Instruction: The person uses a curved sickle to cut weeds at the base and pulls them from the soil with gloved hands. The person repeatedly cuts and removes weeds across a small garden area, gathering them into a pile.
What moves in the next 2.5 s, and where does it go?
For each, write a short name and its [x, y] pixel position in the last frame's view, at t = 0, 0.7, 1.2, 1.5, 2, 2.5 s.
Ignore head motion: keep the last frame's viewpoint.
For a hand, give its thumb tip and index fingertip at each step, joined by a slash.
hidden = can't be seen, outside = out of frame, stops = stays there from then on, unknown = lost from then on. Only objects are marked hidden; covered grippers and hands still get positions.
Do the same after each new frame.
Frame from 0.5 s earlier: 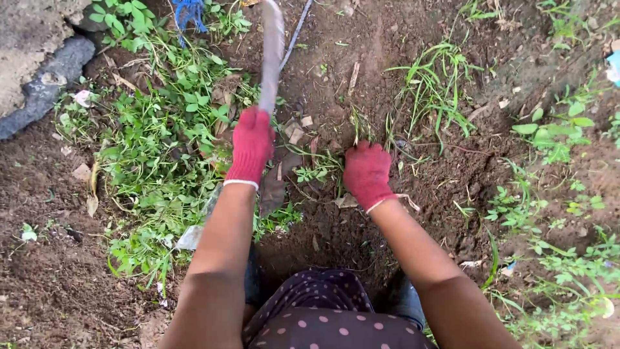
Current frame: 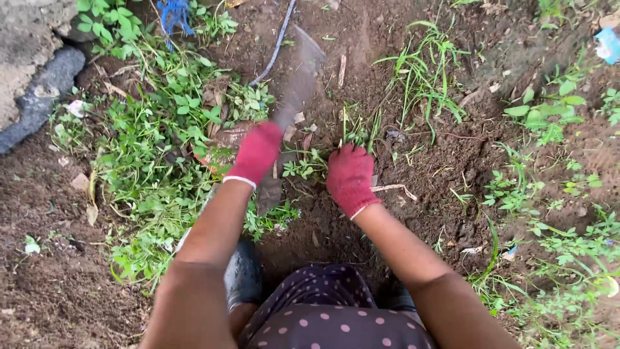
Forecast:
curved metal sickle: [296, 87] [279, 127] [248, 103] [158, 75] [115, 82] [271, 67]
small clump of green weeds: [358, 133] [349, 150] stops
pale dry stick: hidden [344, 138] [338, 145] [313, 145] [243, 144] [243, 144]
handful of grass: [405, 92] [405, 92] [372, 129] [225, 156] hidden hidden
left hand: [278, 146]/[277, 147] [242, 144]/[234, 149] [208, 132]/[210, 132] [129, 129]/[141, 126] [90, 148]/[99, 135] [267, 116]/[271, 132]
right hand: [337, 163]/[341, 165] [404, 118]/[395, 99] [371, 146]/[362, 140] [239, 156]/[246, 141] [282, 124]/[275, 109] [349, 128]/[351, 120]

